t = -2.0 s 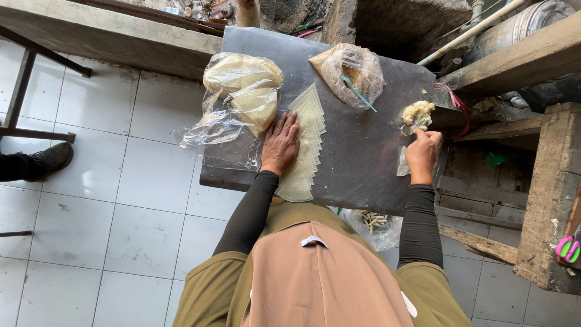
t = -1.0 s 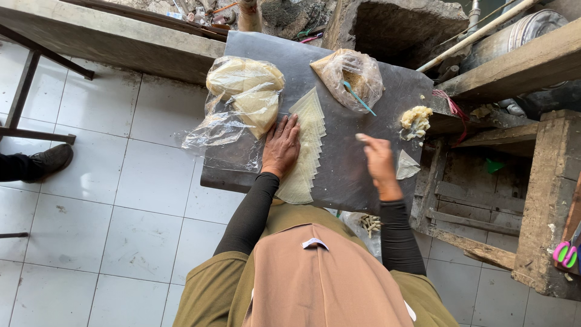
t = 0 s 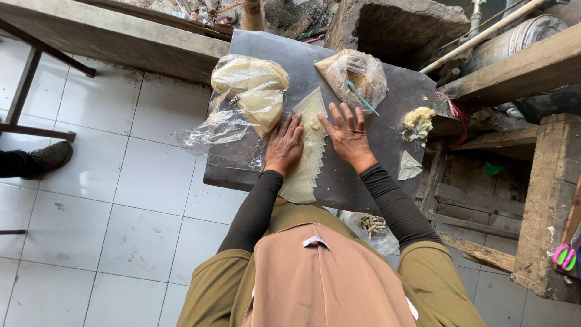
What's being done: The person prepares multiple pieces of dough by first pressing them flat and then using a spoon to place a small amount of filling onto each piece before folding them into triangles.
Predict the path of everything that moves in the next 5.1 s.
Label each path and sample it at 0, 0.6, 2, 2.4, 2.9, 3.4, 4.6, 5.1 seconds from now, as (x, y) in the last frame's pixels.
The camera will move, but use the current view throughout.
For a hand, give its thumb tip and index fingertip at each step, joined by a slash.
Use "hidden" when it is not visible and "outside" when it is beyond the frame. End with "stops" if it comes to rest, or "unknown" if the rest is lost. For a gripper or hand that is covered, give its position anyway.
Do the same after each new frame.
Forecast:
left hand: (300, 136)/(302, 124) (300, 136)/(303, 124) (303, 124)/(305, 112) stops
right hand: (335, 128)/(320, 115) (332, 118)/(312, 113) (323, 114)/(314, 97) (337, 117)/(325, 92) (334, 112)/(316, 95) (337, 107)/(319, 87) (332, 109)/(327, 86) (334, 106)/(330, 86)

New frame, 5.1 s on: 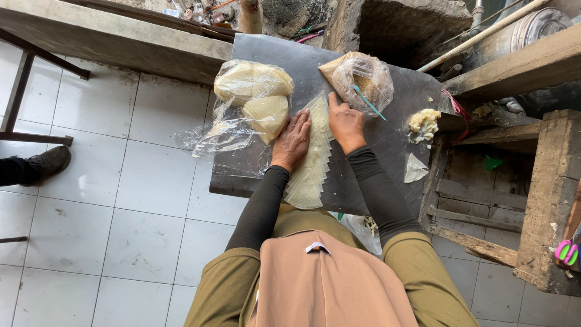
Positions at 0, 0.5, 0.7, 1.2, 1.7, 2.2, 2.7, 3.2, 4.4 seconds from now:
torn dough wrapper scrap: (415, 170) (415, 170) (415, 170) (415, 170) (415, 170) (415, 170) (415, 170) (415, 171) (409, 180)
right hand: (337, 111)/(333, 90) (334, 130)/(323, 120) (337, 129)/(327, 118) (335, 132)/(323, 125) (330, 137)/(321, 134) (384, 149)/(393, 135) (409, 164)/(428, 148) (397, 178)/(412, 163) (392, 190)/(400, 178)

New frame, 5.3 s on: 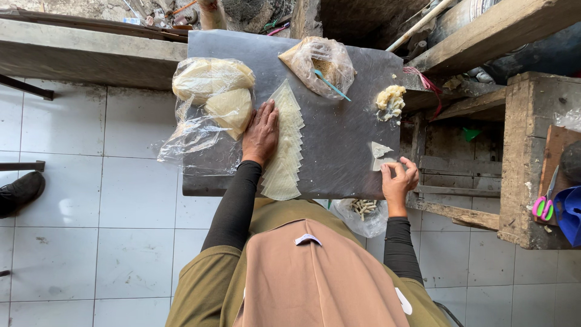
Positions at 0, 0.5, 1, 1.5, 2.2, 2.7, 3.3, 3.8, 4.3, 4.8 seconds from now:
fanned stack of triangular dough wrappers: (281, 174) (281, 174) (281, 174) (281, 174) (281, 174) (281, 174) (283, 167) (283, 166) (283, 166) (306, 150)
torn dough wrapper scrap: (383, 164) (388, 151) (393, 133) (397, 139) stops
torn dough wrapper scrap: (379, 149) (379, 149) (379, 136) (383, 133) stops
left hand: (276, 121)/(276, 109) (277, 120)/(277, 108) (277, 118)/(277, 107) (277, 119)/(277, 106) (278, 119)/(276, 110) (269, 169)/(263, 154) (274, 163)/(271, 158) (277, 166)/(269, 151) (278, 170)/(273, 151) (303, 149)/(300, 129)
right hand: (382, 167)/(385, 168) (388, 153)/(390, 152) (381, 155)/(387, 145) (381, 147)/(386, 145) (349, 108)/(356, 97) (320, 165)/(318, 161) (302, 169)/(300, 165) (304, 167)/(302, 162) (308, 164)/(306, 160) (329, 156)/(326, 153)

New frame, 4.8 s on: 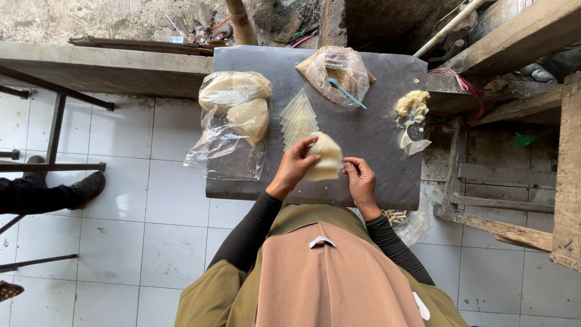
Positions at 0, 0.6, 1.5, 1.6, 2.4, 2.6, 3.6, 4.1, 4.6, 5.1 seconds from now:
plastic bag of brown filling: (336, 75) (336, 75) (336, 75) (336, 75) (336, 75) (336, 75) (360, 75) (389, 73) stops
small blue plastic spoon: (347, 93) (347, 93) (347, 93) (347, 93) (347, 93) (347, 93) (347, 93) (347, 93) (347, 93) (387, 90)
fanned stack of triangular dough wrappers: (323, 157) (339, 139) (334, 139) stops
left hand: (320, 156)/(318, 136) (330, 141)/(328, 122) (321, 167)/(325, 159) (321, 169)/(325, 162) (277, 148)/(288, 142) (292, 149)/(297, 146) (315, 141)/(317, 136) (318, 146)/(319, 141) (320, 150)/(321, 145) (317, 158)/(313, 152)
right hand: (347, 164)/(345, 160) (366, 161)/(364, 158) (360, 124)/(353, 119) (358, 121)/(349, 114) (366, 122)/(363, 114) (368, 111)/(371, 102) (406, 62)/(405, 62) (438, 60)/(438, 62) (420, 81)/(449, 67) (395, 98)/(401, 92)

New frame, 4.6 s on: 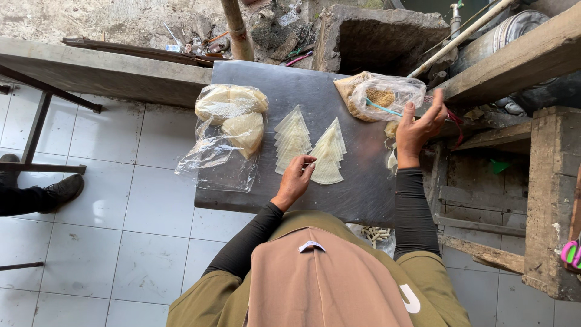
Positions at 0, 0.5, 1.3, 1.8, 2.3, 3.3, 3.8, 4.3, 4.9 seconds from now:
small blue plastic spoon: (383, 108) (381, 111) (383, 103) (387, 106) (390, 106) (360, 159) (326, 193) (326, 195) (331, 192)
single triangular dough wrapper: hidden hidden hidden hidden hidden (327, 175) (316, 188) stops
left hand: (313, 164)/(314, 159) (310, 172)/(306, 165) (313, 176)/(306, 171) (316, 175)/(312, 173) (312, 174)/(310, 170) (320, 176)/(317, 158) (304, 191)/(301, 183) stops
right hand: (411, 104)/(438, 93) (387, 119)/(392, 113) (390, 111)/(393, 108) (400, 116)/(397, 117) (403, 118)/(400, 116) (377, 173)/(374, 172) (345, 201)/(345, 197) (345, 204)/(345, 199) (351, 200)/(350, 197)

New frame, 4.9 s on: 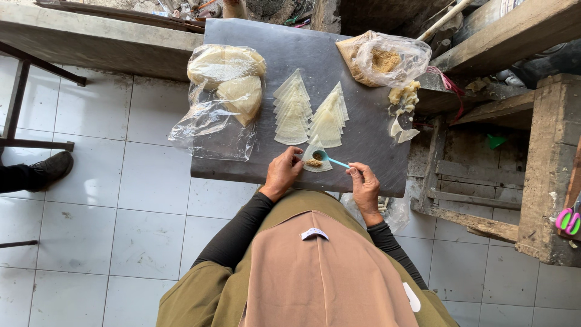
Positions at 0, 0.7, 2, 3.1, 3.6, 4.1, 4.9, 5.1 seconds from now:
small blue plastic spoon: (331, 160) (394, 68) stops
left hand: (302, 163)/(300, 152) (304, 161)/(301, 152) (311, 162)/(312, 154) (311, 168)/(313, 161) (311, 165)/(312, 159) (310, 155)/(306, 149) stops
right hand: (351, 170)/(351, 166) (408, 71)/(409, 70) (324, 166)/(325, 161) (320, 166)/(317, 158) (320, 162)/(317, 155) (319, 156)/(319, 151) stops

